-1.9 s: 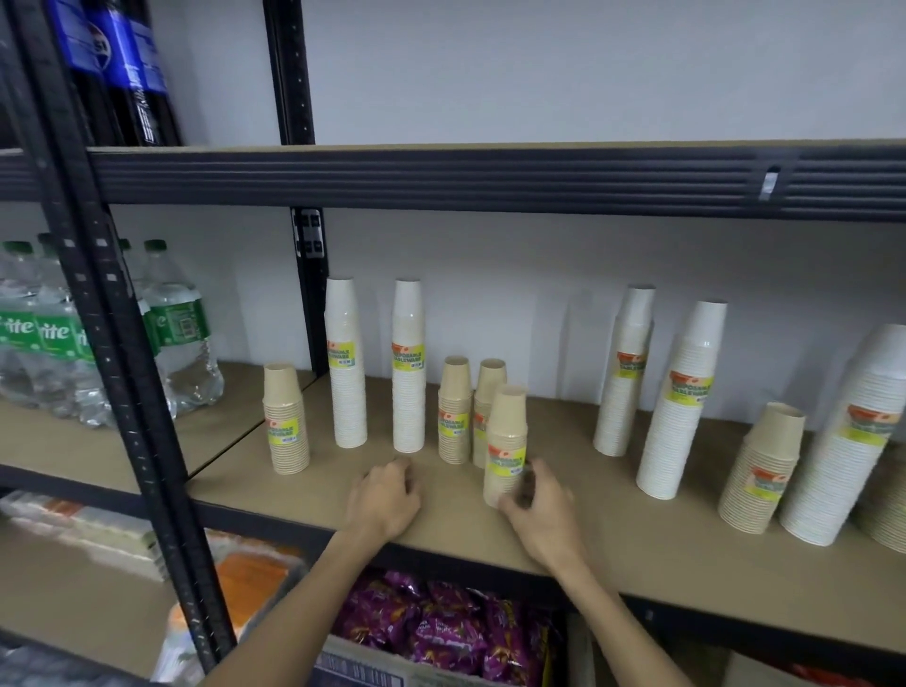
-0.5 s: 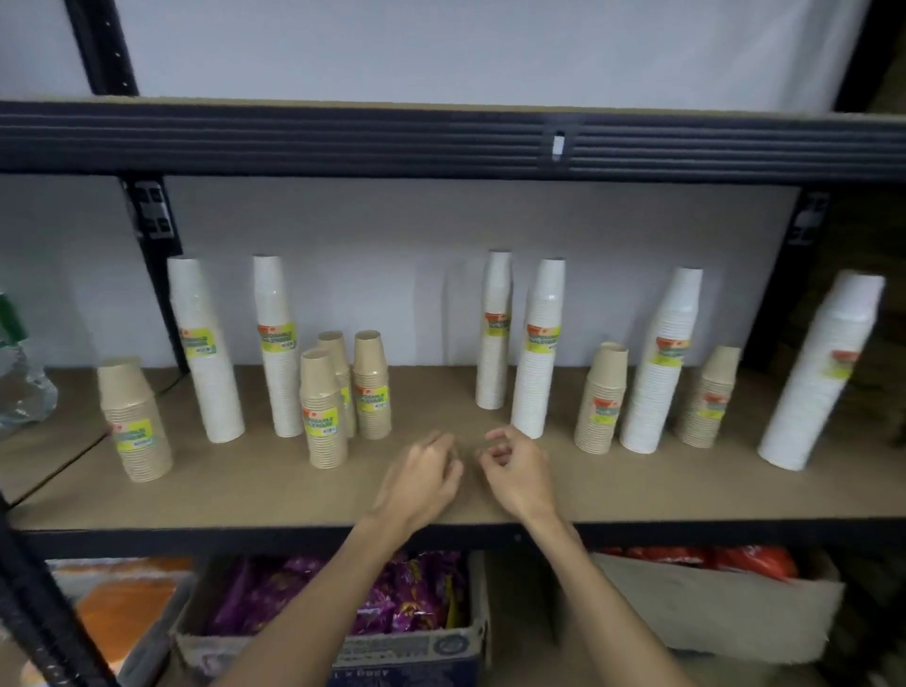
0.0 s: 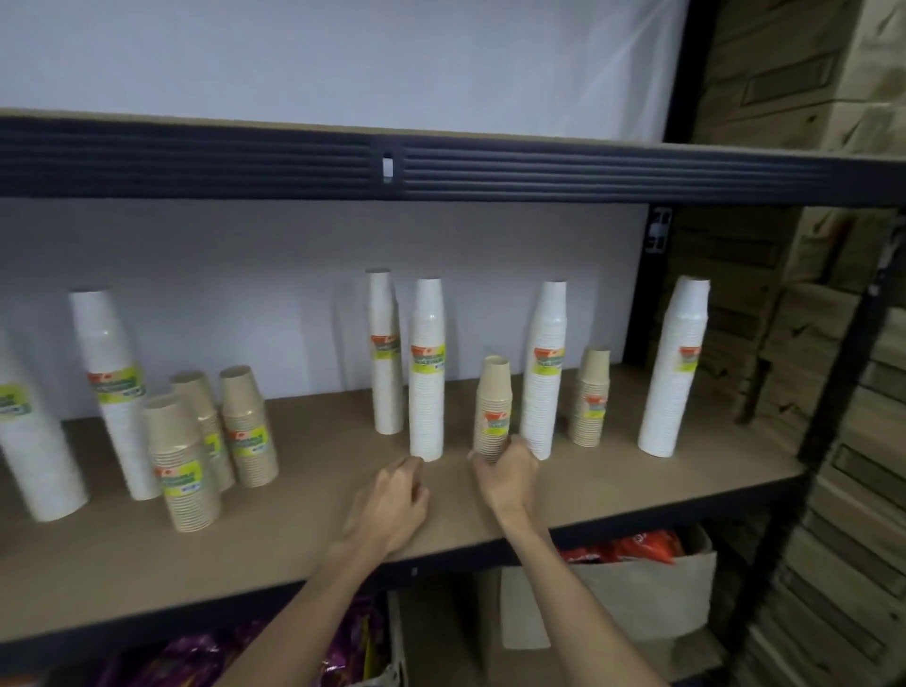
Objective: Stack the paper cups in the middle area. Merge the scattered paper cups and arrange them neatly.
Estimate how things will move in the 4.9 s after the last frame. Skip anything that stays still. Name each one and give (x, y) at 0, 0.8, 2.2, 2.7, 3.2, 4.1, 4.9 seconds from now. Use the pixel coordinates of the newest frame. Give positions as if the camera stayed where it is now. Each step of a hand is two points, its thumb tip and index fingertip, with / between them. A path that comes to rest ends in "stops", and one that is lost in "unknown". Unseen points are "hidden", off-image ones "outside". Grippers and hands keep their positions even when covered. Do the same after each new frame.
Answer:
short brown paper cup stack: (493, 409) (271, 458) (230, 447) stops
short brown paper cup stack: outside outside outside outside (15, 529) (157, 495) (155, 497)
left hand: (422, 483)/(424, 475) (139, 565)/(134, 548) outside outside outside (86, 554)/(104, 538) (487, 506)/(498, 499)
right hand: (470, 456)/(494, 445) (266, 514)/(292, 496) (157, 557)/(197, 558) outside (11, 611)/(56, 573) (142, 568)/(201, 514) (512, 494)/(513, 489)

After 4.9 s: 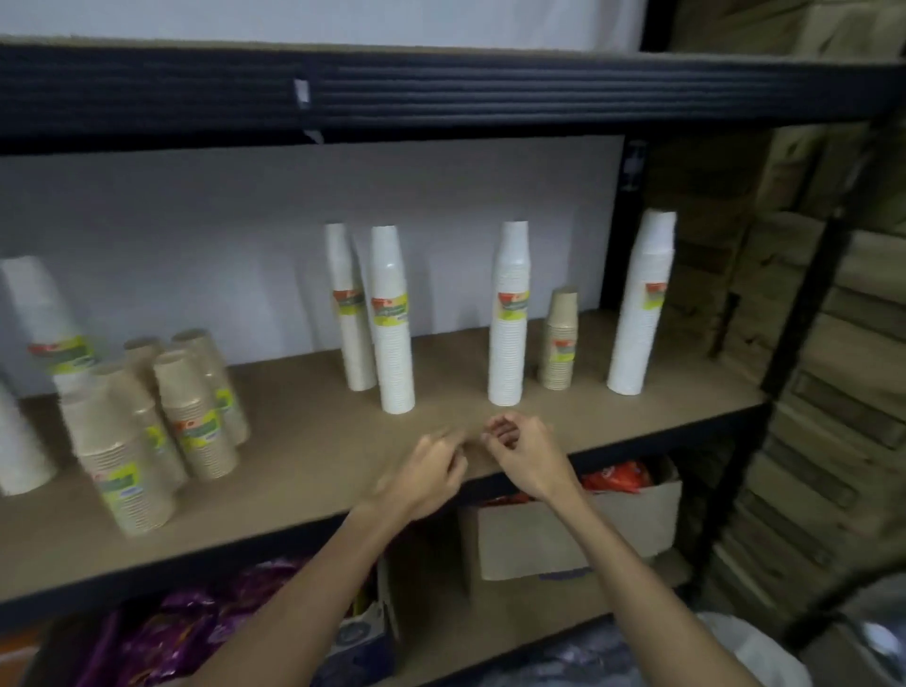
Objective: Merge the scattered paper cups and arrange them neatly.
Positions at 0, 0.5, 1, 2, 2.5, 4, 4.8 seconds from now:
short brown paper cup stack: (559, 339) (566, 338) (535, 372) (189, 444) stops
tall white paper cup stack: (391, 320) (391, 320) (391, 320) (391, 320) (391, 320) (411, 314) (412, 316)
left hand: (459, 450)/(471, 442) (556, 432)/(553, 405) (498, 434)/(488, 441) (61, 533)/(63, 527) (52, 543)/(64, 525) (335, 431)/(330, 405) (321, 451)/(308, 413)
right hand: (483, 437)/(485, 432) (551, 377)/(587, 351) (511, 417)/(535, 398) (155, 517)/(210, 459) (182, 512)/(231, 449) (398, 399)/(432, 377) (345, 384)/(364, 362)

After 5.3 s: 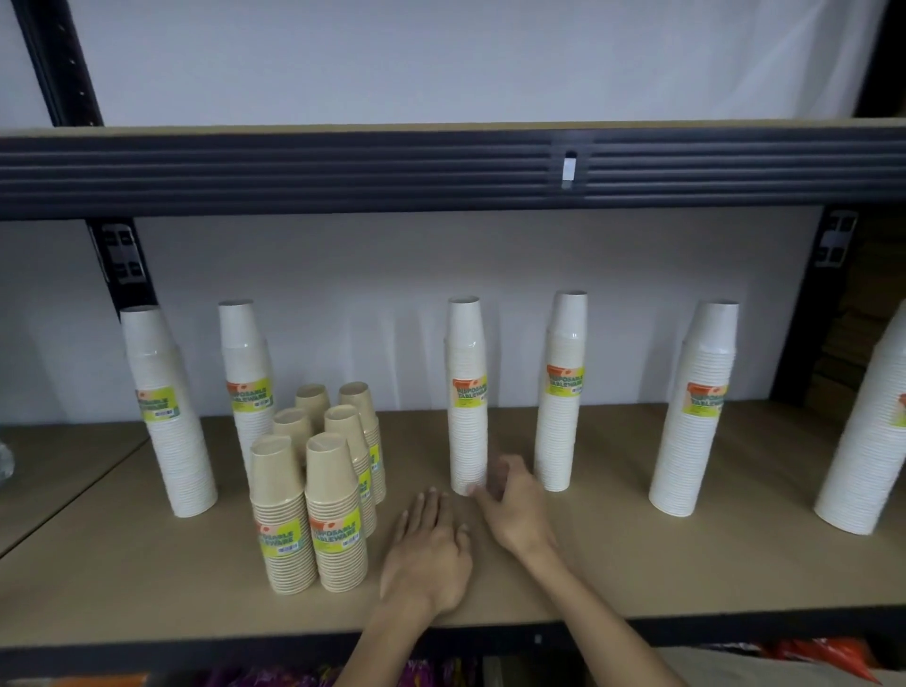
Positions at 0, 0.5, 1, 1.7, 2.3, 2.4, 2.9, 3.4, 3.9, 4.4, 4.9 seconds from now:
tall white paper cup stack: (467, 397) (467, 304) stops
tall white paper cup stack: (562, 392) (528, 393) (512, 393) stops
tall white paper cup stack: (695, 408) (695, 408) (695, 408) (621, 429) (469, 419) stops
tall white paper cup stack: (872, 432) (872, 432) (872, 432) (872, 432) (872, 432) (872, 432) (872, 432) (884, 420) (627, 430) (522, 415) (522, 416)
left hand: (460, 519)/(441, 481) (461, 518)/(440, 481) (458, 529)/(446, 528) (460, 540)/(442, 513) (440, 544)/(434, 520) (440, 555)/(438, 561) (664, 557)/(642, 514) (681, 549)/(657, 508) (491, 579)/(495, 578) (461, 574)/(440, 528) (452, 608)/(451, 580)
right hand: (472, 490)/(493, 473) (504, 484)/(527, 457) (512, 499)/(544, 467) (596, 536)/(615, 498) (451, 522)/(478, 481) (459, 522)/(491, 480) (761, 540)/(773, 544) (829, 508)/(866, 487) (605, 532)/(631, 503) (488, 516)/(530, 494) (483, 540)/(517, 529)

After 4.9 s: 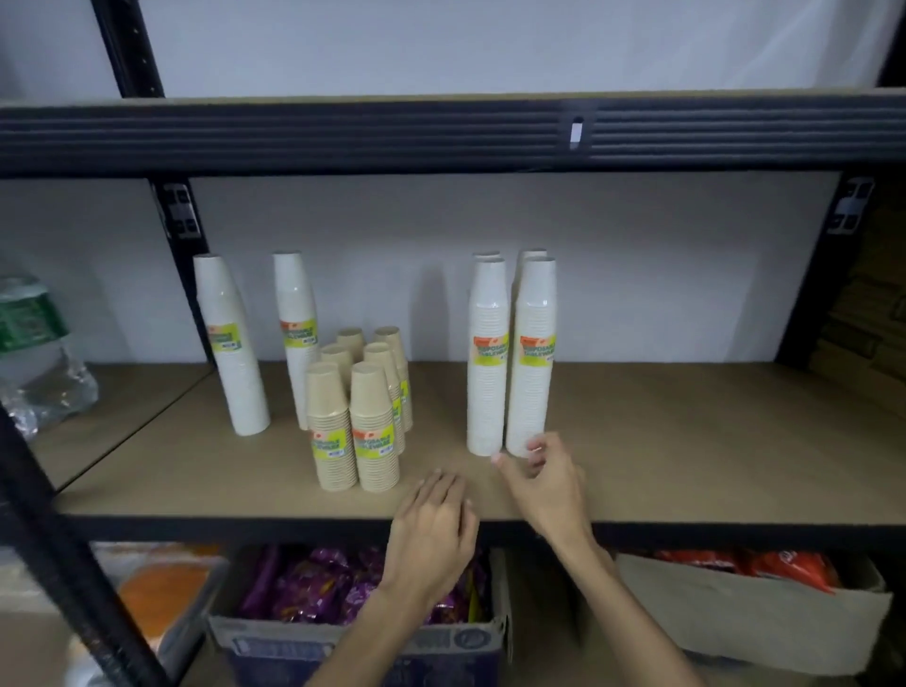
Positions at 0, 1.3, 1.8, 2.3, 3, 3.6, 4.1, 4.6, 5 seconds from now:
tall white paper cup stack: (231, 346) (218, 345) (213, 417) (492, 396) (489, 385) stops
tall white paper cup stack: (299, 339) (299, 339) (299, 339) (299, 339) (299, 339) (299, 339) (299, 339) (282, 347) (228, 381)
left hand: (467, 508)/(467, 491) (176, 487)/(179, 473) (189, 520)/(200, 502) (431, 516)/(440, 492) (458, 497)/(448, 493) (352, 531)/(363, 524) (238, 467)/(237, 468) (239, 464)/(233, 444) (198, 493)/(210, 474)
right hand: (495, 457)/(523, 451) (215, 424)/(244, 405) (222, 518)/(247, 466) (469, 494)/(491, 449) (471, 474)/(498, 443) (386, 518)/(392, 520) (217, 378)/(225, 349) (255, 296)/(250, 258) (222, 315)/(224, 267)

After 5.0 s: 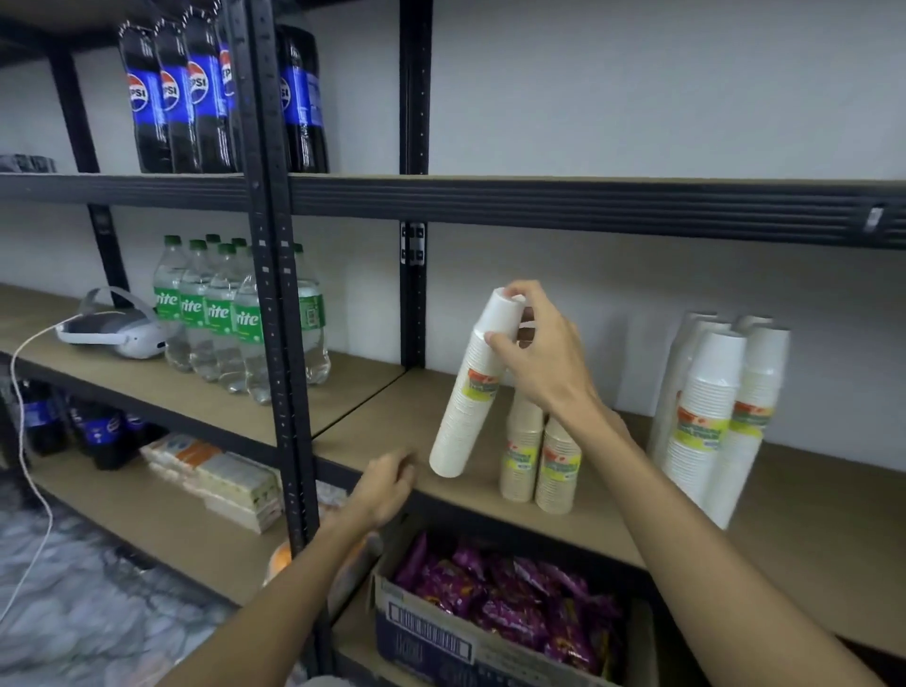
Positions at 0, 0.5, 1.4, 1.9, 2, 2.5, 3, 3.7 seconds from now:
tall white paper cup stack: (477, 384) (731, 475) (783, 461) (772, 458) (772, 458) (746, 455) (748, 456) (769, 453)
left hand: (409, 467)/(416, 455) (601, 555)/(612, 514) (634, 528)/(630, 491) (668, 520)/(643, 464) (692, 528)/(661, 463) (693, 530)/(670, 460) (723, 522)/(698, 432) (553, 427)/(528, 338)
right hand: (494, 333)/(504, 297) (769, 394)/(783, 348) (805, 388)/(825, 343) (769, 425)/(840, 361) (756, 478)/(828, 416) (716, 547)/(754, 498) (702, 541)/(756, 456) (556, 435)/(607, 354)

